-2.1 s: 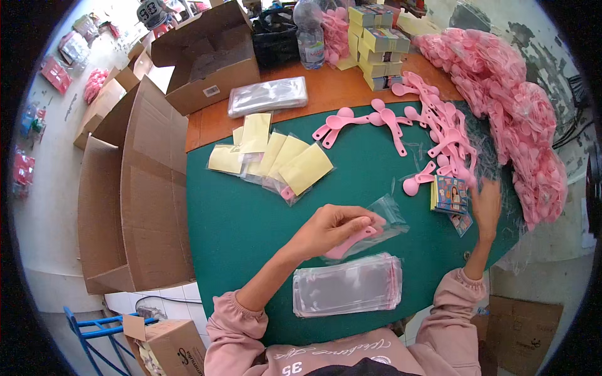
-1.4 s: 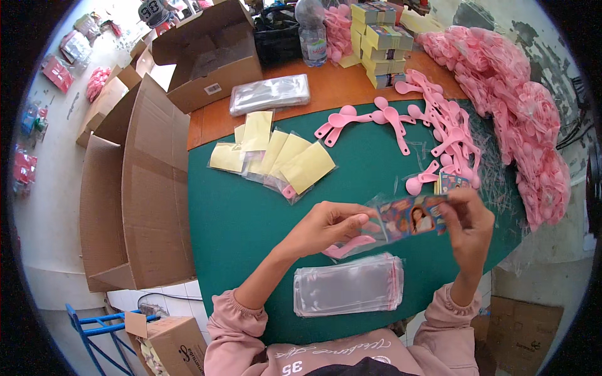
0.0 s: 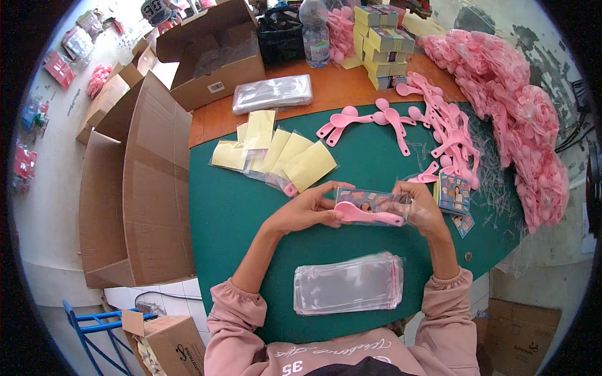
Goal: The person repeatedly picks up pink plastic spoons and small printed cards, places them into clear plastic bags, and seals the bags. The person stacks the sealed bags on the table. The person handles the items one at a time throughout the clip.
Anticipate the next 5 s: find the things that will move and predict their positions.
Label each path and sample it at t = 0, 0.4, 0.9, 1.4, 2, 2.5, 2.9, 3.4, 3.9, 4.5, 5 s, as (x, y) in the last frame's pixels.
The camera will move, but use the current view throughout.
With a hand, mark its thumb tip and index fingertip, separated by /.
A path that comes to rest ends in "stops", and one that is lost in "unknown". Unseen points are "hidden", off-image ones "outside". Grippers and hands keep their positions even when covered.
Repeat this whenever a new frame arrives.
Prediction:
clear plastic bag: (373, 208) (356, 185) (357, 183) (361, 187) (357, 189) (356, 183) (354, 183) (354, 184) (330, 164) (259, 149) (239, 175)
pink plastic spoon: (367, 215) (368, 208) (369, 199) (371, 198) (366, 201) (366, 206) (364, 206) (363, 208) (331, 198) hidden hidden
printed card with yellow back: (367, 203) (354, 169) (355, 173) (360, 170) (356, 175) (355, 177) (353, 177) (353, 178) (331, 156) (264, 142) (239, 170)
left hand: (342, 215)/(350, 186) (343, 207)/(334, 183) (346, 223)/(339, 194) (346, 218)/(350, 202) (341, 213)/(344, 208) (342, 211)/(338, 211) (338, 206)/(336, 201) (339, 209)/(339, 188) (326, 187)/(323, 166) (289, 179)/(281, 140) (358, 253)/(356, 226)
right hand: (384, 206)/(391, 203) (368, 223)/(363, 203) (356, 237)/(358, 229) (426, 180)/(428, 174) (374, 215)/(377, 206) (374, 205)/(376, 207) (371, 205)/(377, 198) (372, 208)/(370, 191) (367, 213)/(361, 199) (379, 191)/(378, 184) (372, 128)/(367, 125)

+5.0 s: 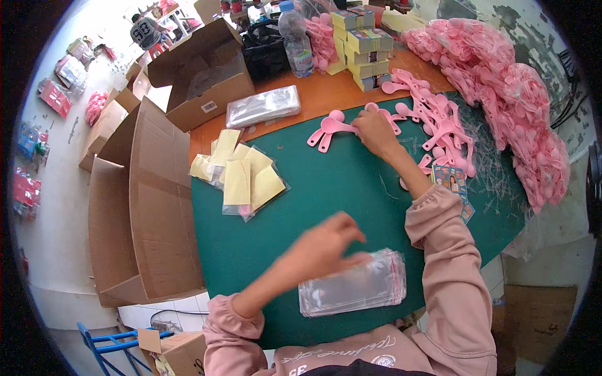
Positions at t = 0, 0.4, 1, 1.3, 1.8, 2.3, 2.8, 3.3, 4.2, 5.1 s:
clear plastic bag: (353, 285) (353, 285) (355, 279) (356, 278) (365, 257) (366, 216) (365, 213) (360, 223) (374, 205) (353, 182)
pink plastic spoon: (340, 127) (393, 180) (418, 230) (420, 229) (391, 240) (347, 236) (343, 233) (342, 236) (363, 212) hidden
printed card with yellow back: hidden hidden (447, 183) (447, 183) (447, 183) (447, 183) (449, 179) (411, 187) (373, 199) (350, 169)
left hand: (358, 252)/(354, 226) (380, 263)/(381, 252) (380, 249)/(378, 244) (380, 246)/(379, 236) (379, 241)/(384, 227) (362, 197)/(373, 207) (361, 196)/(370, 204) (363, 201)/(370, 205) (342, 229)/(356, 188) (341, 219)/(332, 193)
right hand: (363, 129)/(358, 127) (417, 168)/(410, 160) (434, 220)/(441, 209) (440, 221)/(448, 209) (407, 226)/(415, 211) (449, 189)/(447, 181) (465, 177)/(469, 172) (426, 188)/(430, 182) (390, 208)/(399, 205) (357, 230)/(357, 218)

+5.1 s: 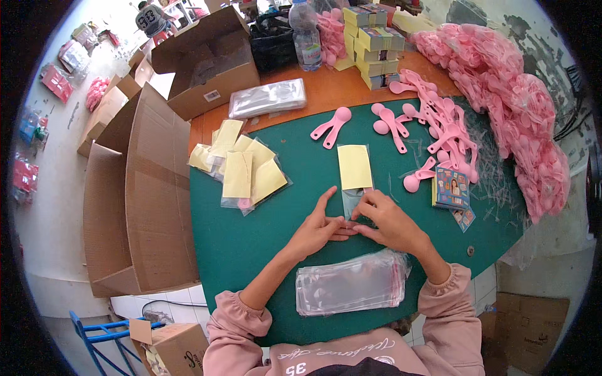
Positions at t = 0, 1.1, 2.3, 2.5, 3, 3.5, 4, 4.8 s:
clear plastic bag: (356, 180) (353, 182) (349, 180) (349, 180) (280, 152) (253, 142) stops
pink plastic spoon: hidden (362, 198) (361, 202) (361, 202) (290, 176) hidden hidden hidden
printed card with yellow back: (355, 166) (353, 170) (350, 173) (350, 173) (280, 145) (254, 137) stops
clear plastic bag: hidden hidden hidden hidden (351, 285) (351, 285) (356, 277) (360, 222)
pink plastic spoon: (336, 127) (336, 127) (336, 127) (336, 127) (336, 127) (386, 126) (444, 146) (373, 212)
pink plastic spoon: (325, 126) (325, 126) (325, 126) (325, 126) (325, 126) (361, 135) (381, 140) (381, 140)
left hand: (341, 217)/(333, 190) (337, 207)/(345, 206) (336, 203)/(330, 200) (337, 203)/(334, 193) (271, 176)/(267, 152) (378, 265)/(377, 246) (376, 254)/(372, 244) (360, 213)/(363, 207)
right hand: (358, 229)/(358, 217) (370, 221)/(367, 197) (366, 199)/(369, 196) (365, 200)/(367, 189) (363, 179)/(359, 168) (368, 144)/(363, 139) (450, 143)/(456, 136) (388, 192)/(395, 177)

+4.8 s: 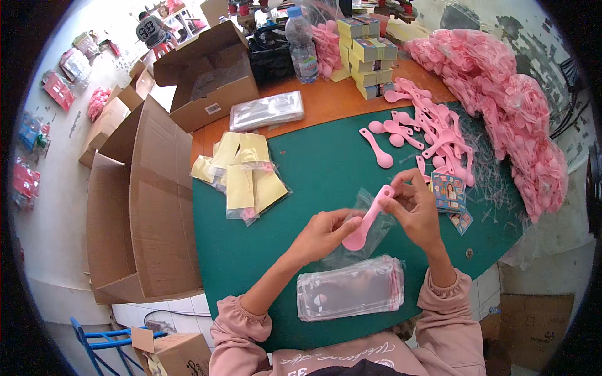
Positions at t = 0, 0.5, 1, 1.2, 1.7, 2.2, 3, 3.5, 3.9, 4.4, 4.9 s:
clear plastic bag: (357, 228) (352, 219) (356, 221) (360, 225) (350, 234) (358, 235) (365, 252) (376, 232) (374, 217) (362, 175) (360, 175)
pink plastic spoon: (369, 218) (334, 243) (336, 245) (337, 247) (338, 248) (339, 251) (345, 263) (367, 242) (362, 226) hidden hidden
printed card with yellow back: (450, 192) (450, 192) (446, 185) (447, 189) (397, 213) (400, 206) (381, 246) (371, 230) (367, 213) (362, 163) (360, 162)
left hand: (358, 220)/(361, 214) (348, 207)/(362, 212) (352, 210)/(363, 213) (356, 215)/(365, 218) (356, 216)/(362, 221) (362, 220)/(369, 227) (369, 245)/(378, 224) (352, 245)/(357, 206) (340, 220)/(349, 206) (335, 201)/(331, 185) (339, 207)/(333, 188)
right hand: (384, 198)/(390, 184) (445, 178)/(426, 178) (462, 184)/(468, 182) (465, 183)/(470, 178) (413, 204)/(416, 199) (418, 200)/(421, 195) (384, 248)/(390, 234) (385, 229)/(394, 222) (386, 216)/(393, 215) (362, 212)/(362, 196) (358, 219)/(359, 209)

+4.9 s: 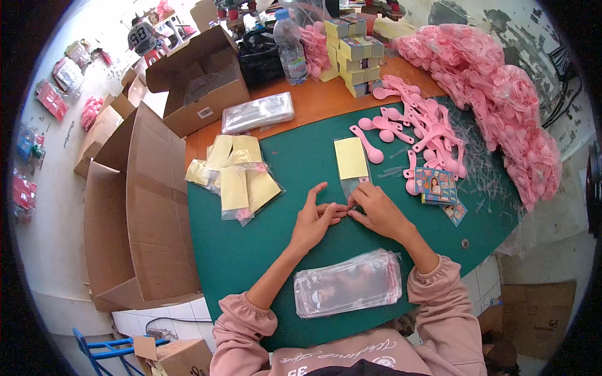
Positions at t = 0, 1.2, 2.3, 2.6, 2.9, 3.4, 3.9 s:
clear plastic bag: (353, 171) (347, 178) (348, 175) (347, 178) (346, 178) (272, 160) (272, 160)
printed card with yellow back: (351, 158) (347, 167) (347, 172) (346, 174) (345, 174) (270, 157) (270, 157)
pink plastic spoon: (367, 145) (367, 145) (367, 145) (367, 145) (367, 145) (365, 134) (395, 192)
left hand: (334, 204)/(327, 185) (337, 197)/(344, 193) (340, 206)/(339, 201) (338, 205)/(335, 200) (337, 204)/(335, 199) (280, 191)/(276, 174) (374, 261)/(373, 253)
right hand: (353, 215)/(353, 205) (441, 147)/(444, 135) (366, 200)/(368, 198) (366, 193)/(368, 193) (365, 193)/(368, 189) (362, 140)/(365, 133) (409, 179)/(405, 161)

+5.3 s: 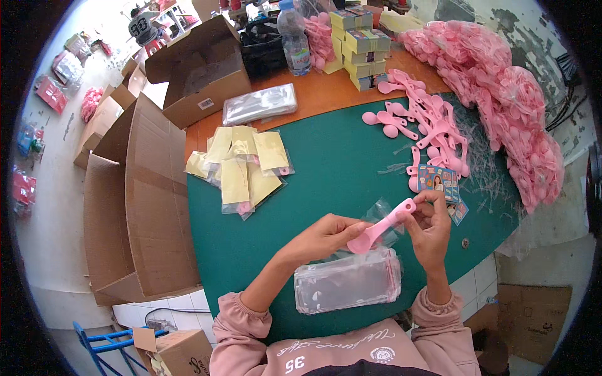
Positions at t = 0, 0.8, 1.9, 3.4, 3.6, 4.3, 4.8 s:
clear plastic bag: (367, 233) (350, 223) (352, 225) (356, 240) (356, 235) (364, 213) (356, 166)
pink plastic spoon: (381, 227) (327, 240) (327, 241) (339, 249) (338, 248) (354, 216) (363, 180)
printed card with yellow back: (438, 181) (441, 182) (444, 183) (386, 228) (379, 223) (360, 208) (349, 155)
left hand: (365, 227)/(375, 230) (349, 204)/(363, 211) (351, 208)/(364, 213) (363, 224)/(366, 226) (362, 223)/(366, 223) (333, 227)/(343, 195) (328, 191)/(323, 172)
right hand: (401, 213)/(411, 202) (457, 182)/(463, 173) (457, 187)/(472, 175) (390, 229)/(390, 216) (400, 223)/(400, 210) (383, 213)/(388, 208) (370, 185)/(370, 172)

